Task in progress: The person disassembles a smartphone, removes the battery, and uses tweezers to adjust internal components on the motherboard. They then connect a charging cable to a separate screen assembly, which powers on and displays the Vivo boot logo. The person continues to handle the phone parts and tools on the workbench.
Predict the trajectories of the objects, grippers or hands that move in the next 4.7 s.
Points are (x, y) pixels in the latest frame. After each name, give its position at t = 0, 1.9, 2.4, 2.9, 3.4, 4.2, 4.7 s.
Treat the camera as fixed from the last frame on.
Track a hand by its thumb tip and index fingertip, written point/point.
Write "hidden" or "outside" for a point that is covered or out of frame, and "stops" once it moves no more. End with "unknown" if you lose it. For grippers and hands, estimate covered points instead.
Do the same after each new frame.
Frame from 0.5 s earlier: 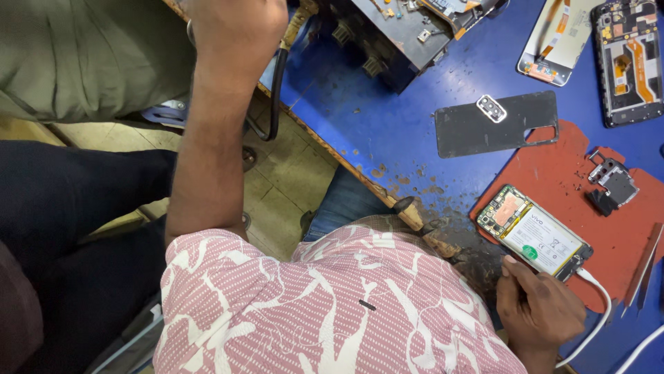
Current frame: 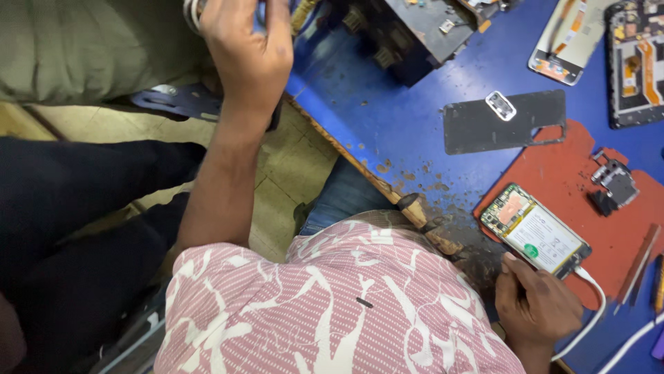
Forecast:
opened Vivo smartphone with white battery: (535, 233) (535, 233) (535, 233) (535, 233) (535, 233) (545, 223) (554, 221)
metal tweezers: (638, 266) (638, 266) (638, 266) (638, 266) (638, 266) (638, 266) (646, 254)
right hand: (509, 260)/(512, 260) (494, 272)/(502, 268) (494, 271)/(501, 269) (494, 269)/(503, 265) (504, 265)/(515, 263) (504, 255)/(535, 234) (590, 272)/(607, 265)

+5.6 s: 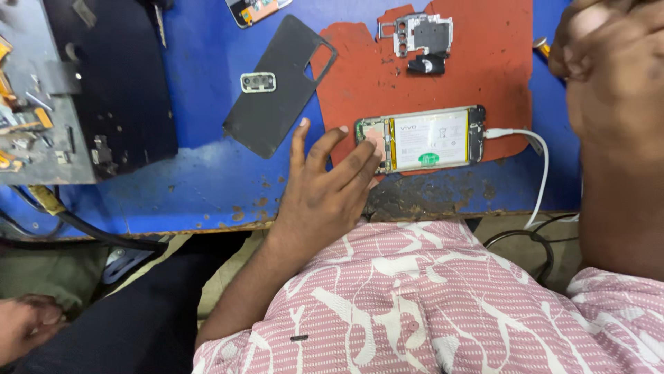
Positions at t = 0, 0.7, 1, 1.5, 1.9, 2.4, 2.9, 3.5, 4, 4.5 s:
opened Vivo smartphone with white battery: (420, 140) (428, 143) (428, 146) (427, 154) (429, 153) (429, 151) (431, 148) (427, 143) stops
metal tweezers: hidden (605, 73) (564, 115) (555, 129) (569, 126) (594, 119) (594, 124) (597, 124) (614, 134) (615, 136)
left hand: (373, 181)/(377, 151) (377, 186)/(382, 156) (377, 189)/(382, 161) (373, 195)/(379, 163) (373, 194)/(377, 164) (369, 194)/(376, 163) (370, 189)/(377, 160) (365, 184)/(374, 157) (366, 181)/(374, 154) (370, 179)/(379, 152)
right hand: (585, 27)/(577, 42) (546, 70)/(546, 81) (522, 84)/(543, 87) (506, 92)/(525, 99) (505, 91)/(523, 98) (495, 94)/(518, 93) (494, 96)/(518, 97) (490, 96)/(520, 94) (499, 106)/(523, 101) (532, 104)/(532, 98)

